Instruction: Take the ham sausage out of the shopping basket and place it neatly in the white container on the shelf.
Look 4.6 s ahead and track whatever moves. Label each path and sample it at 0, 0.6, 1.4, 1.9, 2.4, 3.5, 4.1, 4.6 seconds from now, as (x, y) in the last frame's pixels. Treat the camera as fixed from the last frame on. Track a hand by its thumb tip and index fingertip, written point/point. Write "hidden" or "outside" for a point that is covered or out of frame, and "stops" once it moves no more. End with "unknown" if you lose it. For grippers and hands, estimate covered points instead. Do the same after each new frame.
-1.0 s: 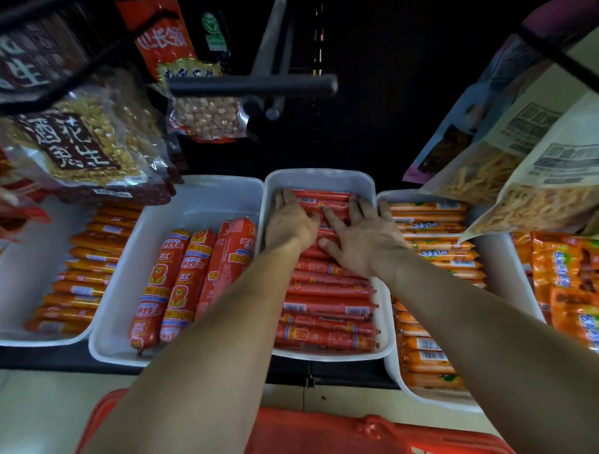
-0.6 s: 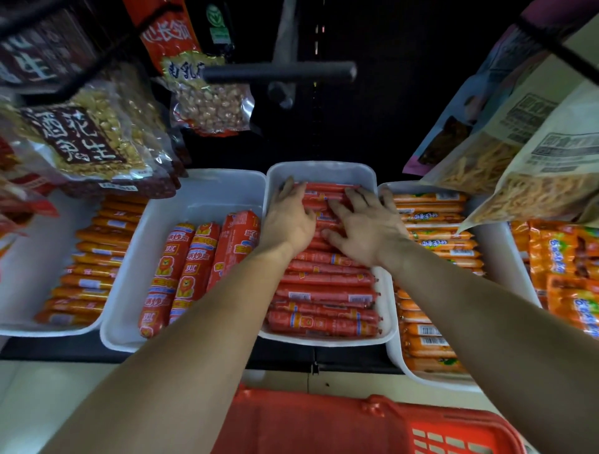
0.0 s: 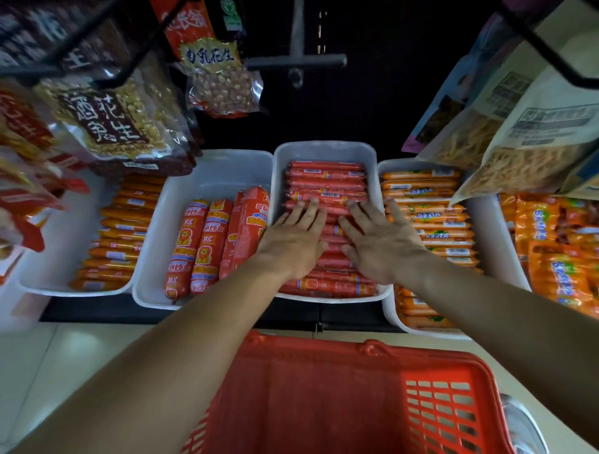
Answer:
thick red ham sausage: (185, 248) (185, 248) (174, 239) (162, 238) (159, 238) (166, 244) (161, 243) (161, 245)
thick red ham sausage: (211, 245) (211, 245) (203, 244) (192, 238) (192, 241) (191, 251) (190, 253) (189, 258)
thick red ham sausage: (230, 237) (230, 237) (230, 237) (229, 243) (229, 244) (238, 249) (243, 259) (244, 260)
thick red ham sausage: (250, 230) (250, 230) (240, 245) (237, 245) (236, 247) (245, 257) (239, 264) (233, 263)
left hand: (326, 238)/(322, 204) (194, 279)/(188, 233) (209, 278)/(217, 242) (211, 265)/(223, 235) (227, 279)/(229, 240) (170, 263)/(151, 231) (156, 266)/(151, 234) (155, 265)/(151, 233)
right hand: (340, 242)/(340, 210) (315, 276)/(308, 230) (233, 271)/(231, 227) (232, 269)/(231, 225) (233, 269)/(233, 224) (205, 213)/(224, 184) (183, 218)/(214, 203) (167, 213)/(189, 197)

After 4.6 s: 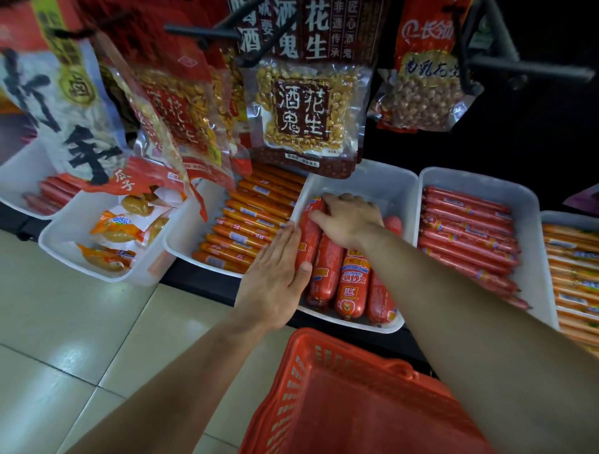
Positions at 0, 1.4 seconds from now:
left hand: (307, 260)/(295, 225) (327, 284)/(309, 230)
right hand: (311, 208)/(323, 196) (343, 218)/(368, 213)

